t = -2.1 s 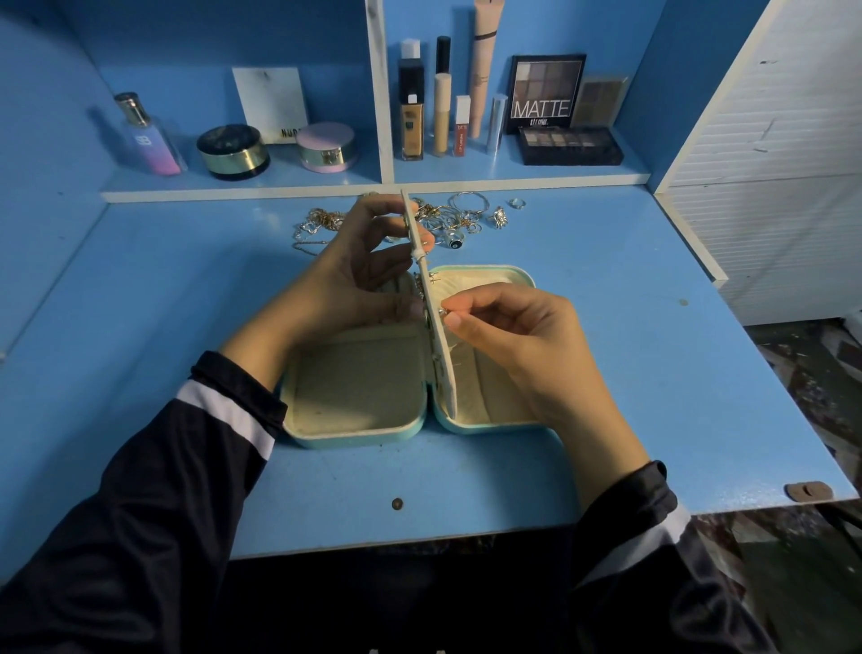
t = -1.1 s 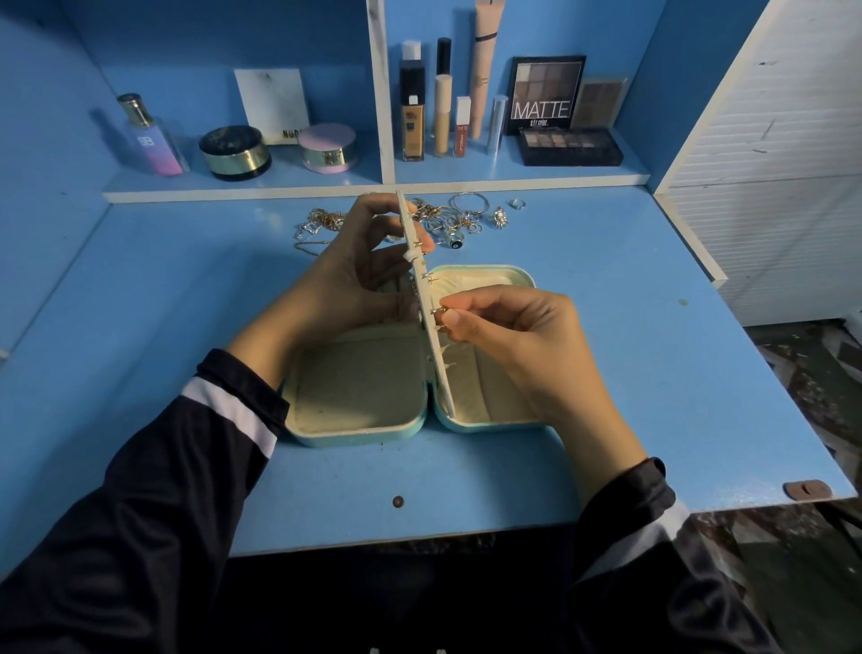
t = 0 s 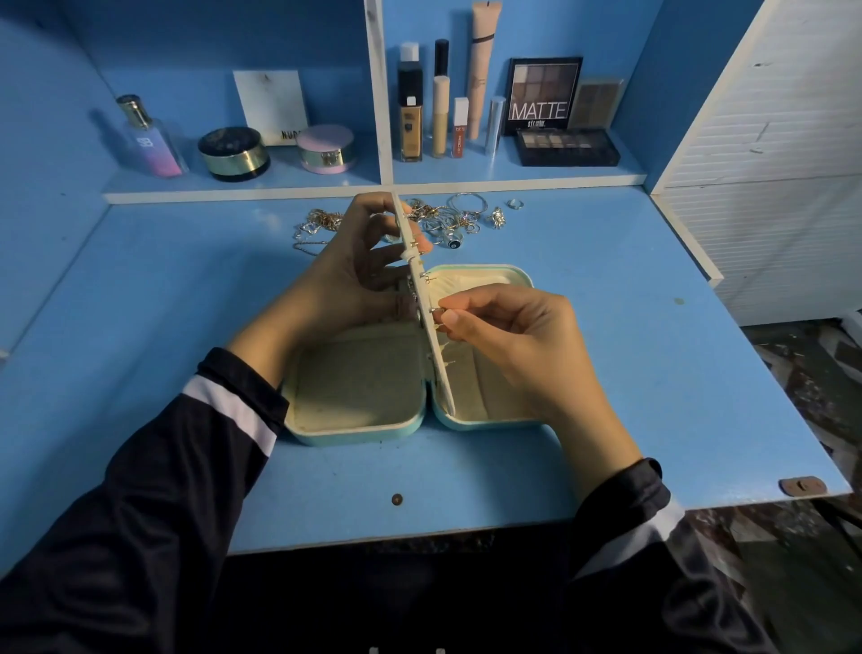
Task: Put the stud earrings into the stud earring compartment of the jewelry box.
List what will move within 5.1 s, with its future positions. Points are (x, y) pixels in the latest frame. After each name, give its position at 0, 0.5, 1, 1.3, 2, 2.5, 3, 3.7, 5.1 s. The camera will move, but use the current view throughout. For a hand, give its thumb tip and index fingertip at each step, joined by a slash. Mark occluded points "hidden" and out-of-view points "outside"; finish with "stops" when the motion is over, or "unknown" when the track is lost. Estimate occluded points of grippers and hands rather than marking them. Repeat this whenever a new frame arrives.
left hand: (412, 303)/(406, 216) (415, 303)/(405, 219) (415, 301)/(404, 214) (417, 301)/(403, 214) (417, 300)/(403, 215) (416, 300)/(404, 216) (415, 300)/(404, 215) (416, 302)/(404, 217) (475, 315)/(479, 229)
right hand: (448, 318)/(442, 309) (446, 316)/(441, 310) (446, 316)/(439, 310) (445, 313)/(440, 311) (440, 310)/(437, 313) (445, 317)/(443, 310) (443, 314)/(440, 311) (443, 314)/(438, 314) (559, 348)/(545, 292)

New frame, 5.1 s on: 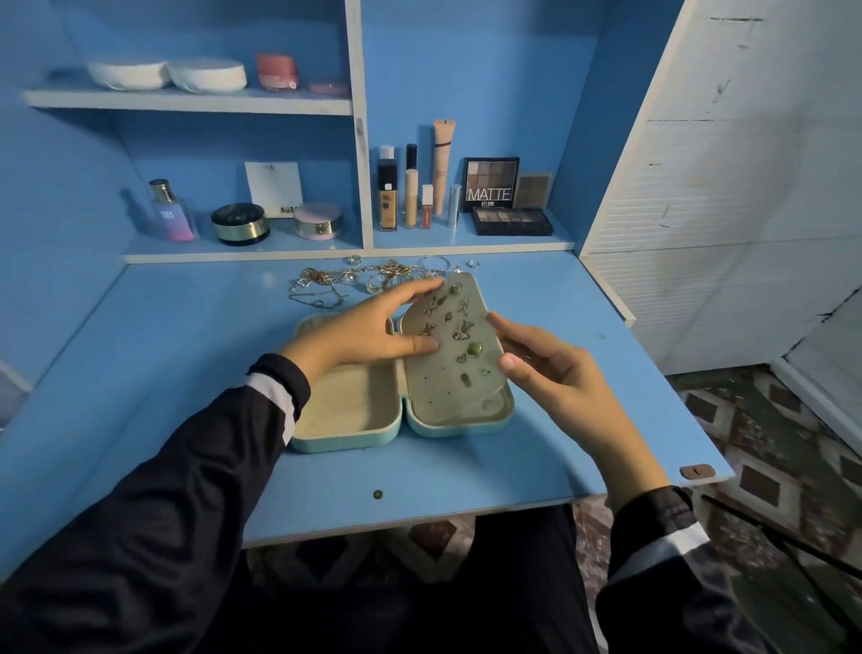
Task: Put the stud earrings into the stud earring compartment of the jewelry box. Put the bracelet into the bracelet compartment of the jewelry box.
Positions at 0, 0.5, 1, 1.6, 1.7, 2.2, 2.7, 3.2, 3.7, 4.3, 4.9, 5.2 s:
teal jewelry box with cream lining: (403, 371) (403, 372) (403, 375) (403, 376) (403, 376) (398, 368) (399, 378) (395, 377) (398, 378) (399, 379) (393, 396) (393, 396)
left hand: (439, 344)/(442, 280) (449, 353)/(446, 298) (442, 350)/(447, 303) (429, 347)/(424, 304) (433, 348)/(425, 303) (387, 339)/(364, 302) (370, 352)/(355, 307) (339, 343)/(336, 312) (332, 352)/(323, 323) (348, 358)/(321, 321) (379, 309)/(379, 283) (392, 260)/(399, 257)
right hand: (501, 363)/(490, 324) (492, 406)/(500, 354) (484, 422)/(499, 356) (448, 432)/(503, 376) (444, 428)/(503, 371) (471, 373)/(494, 330) (449, 394)/(477, 340) (446, 386)/(466, 334) (449, 373)/(455, 326) (451, 372)/(455, 327) (452, 316)/(451, 305) (465, 271)/(464, 263)

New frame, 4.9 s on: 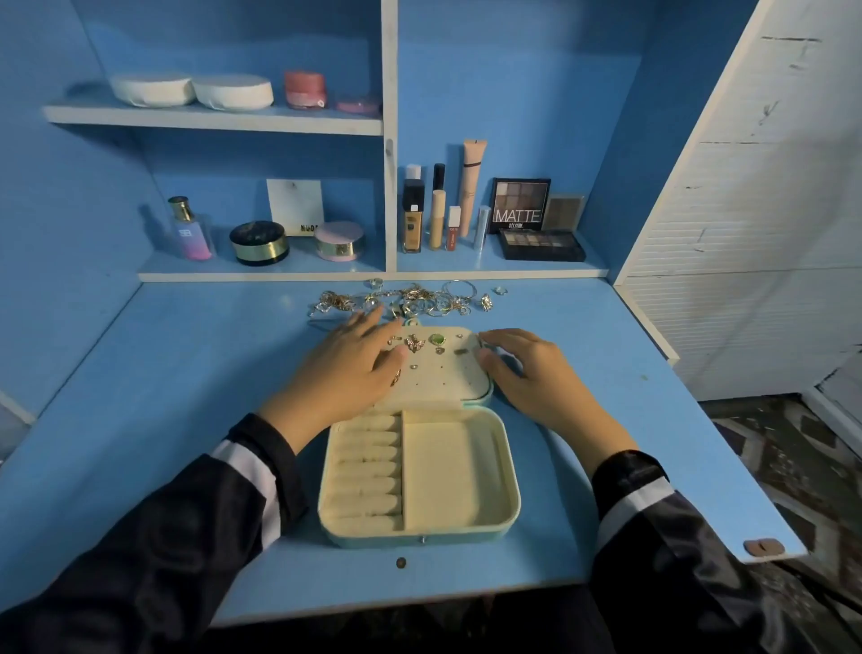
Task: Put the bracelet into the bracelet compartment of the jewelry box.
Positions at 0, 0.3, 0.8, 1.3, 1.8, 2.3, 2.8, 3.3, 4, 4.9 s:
large silver hoop: hidden hidden hidden (411, 290) (422, 280) (424, 282) (424, 282) (425, 282) (424, 283) (428, 362)
large silver hoop: (459, 290) (459, 290) (459, 290) (464, 290) (464, 292) (464, 295) (470, 298) (468, 281) (473, 269) (497, 345)
left hand: (404, 342)/(403, 312) (418, 287)/(425, 283) (423, 290)/(434, 288) (421, 286)/(426, 286) (417, 270)/(421, 265) (419, 272)/(423, 266) (420, 273)/(423, 267) (419, 273)/(422, 267) (415, 276)/(419, 265) (419, 349)/(426, 335)
right hand: (482, 351)/(480, 337) (494, 299)/(492, 290) (477, 282)/(472, 277) (486, 281)/(477, 276) (475, 283)/(469, 276) (476, 287)/(468, 282) (478, 285)/(471, 288) (481, 267)/(477, 269) (486, 255)/(483, 255) (517, 332)/(513, 333)

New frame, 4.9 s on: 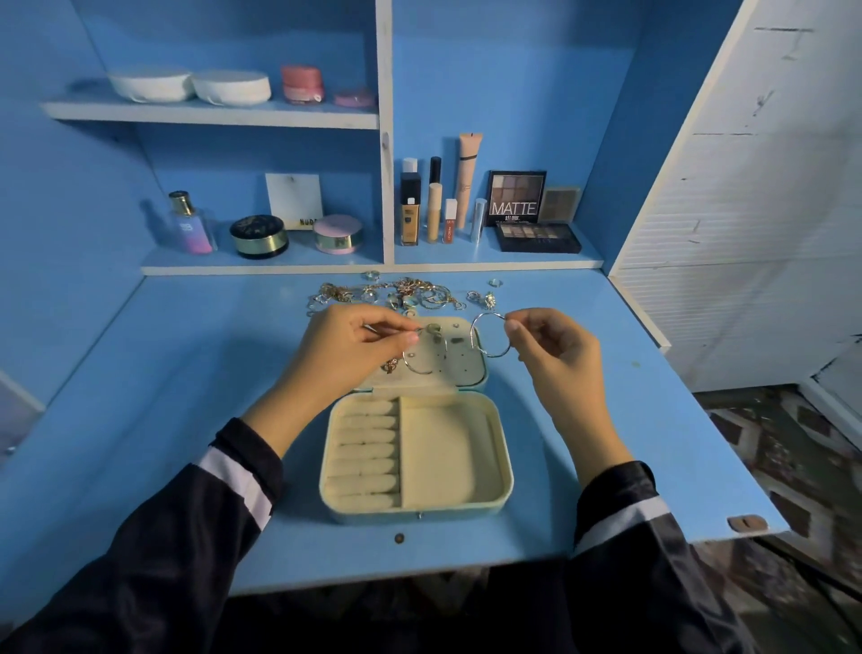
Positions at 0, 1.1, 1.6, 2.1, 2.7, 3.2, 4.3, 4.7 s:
large silver hoop: (424, 352) (428, 427) stops
large silver hoop: (492, 334) (493, 355) (490, 358) (468, 411) (465, 428) (468, 431) (469, 445) (469, 445)
left hand: (415, 339)/(421, 325) (432, 409)/(443, 399) (432, 411)/(436, 402) (396, 360)/(399, 331) (401, 367)/(404, 335) (400, 368)/(406, 334) (422, 281)/(426, 277) (411, 284)/(422, 283)
right hand: (511, 322)/(508, 323) (512, 344)/(508, 344) (509, 347)/(505, 348) (473, 389)/(466, 390) (460, 406)/(449, 404) (465, 409)/(449, 409) (454, 276)/(447, 275) (446, 282)/(439, 282)

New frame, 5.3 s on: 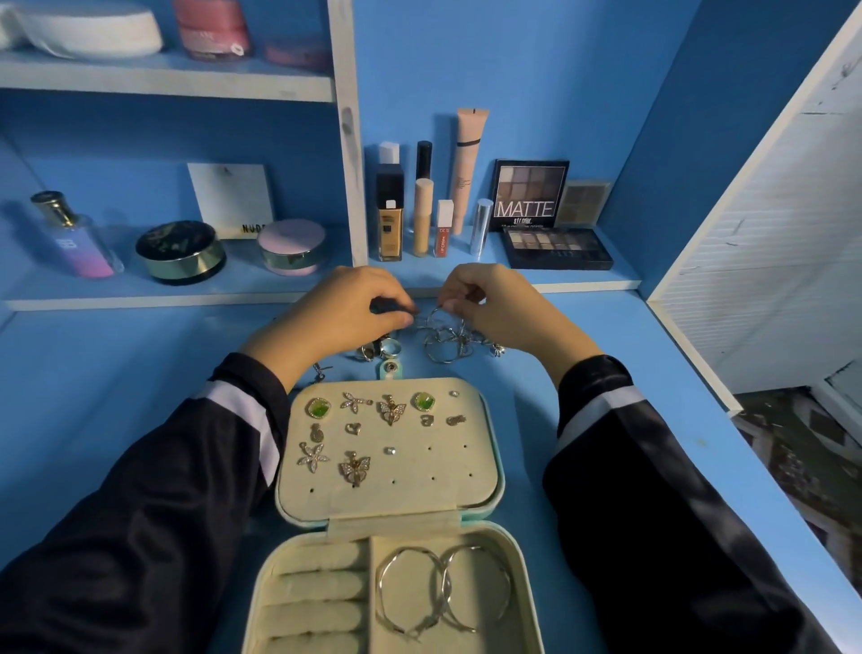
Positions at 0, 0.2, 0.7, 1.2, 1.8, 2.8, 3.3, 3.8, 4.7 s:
small silver hoop: (442, 347) (439, 343) (435, 326) (427, 307) (416, 311) (407, 322) (407, 324) (417, 310) (390, 410)
small silver hoop: (440, 325) (443, 321) (445, 308) (449, 301) (451, 307) (444, 303) (425, 305) (433, 291) (482, 380)
left hand: (410, 317)/(418, 308) (417, 321)/(420, 317) (419, 322)/(417, 317) (411, 295)/(414, 296) (401, 292)/(410, 295) (397, 299)/(403, 300) (397, 303)/(401, 301) (392, 294)/(402, 293) (376, 386)/(387, 378)
right hand: (447, 303)/(447, 305) (451, 299)/(448, 302) (458, 290)/(455, 292) (459, 283)/(451, 285) (464, 293)/(456, 296) (452, 286)/(453, 288) (440, 287)/(434, 283) (448, 276)/(444, 274) (508, 359)/(506, 353)

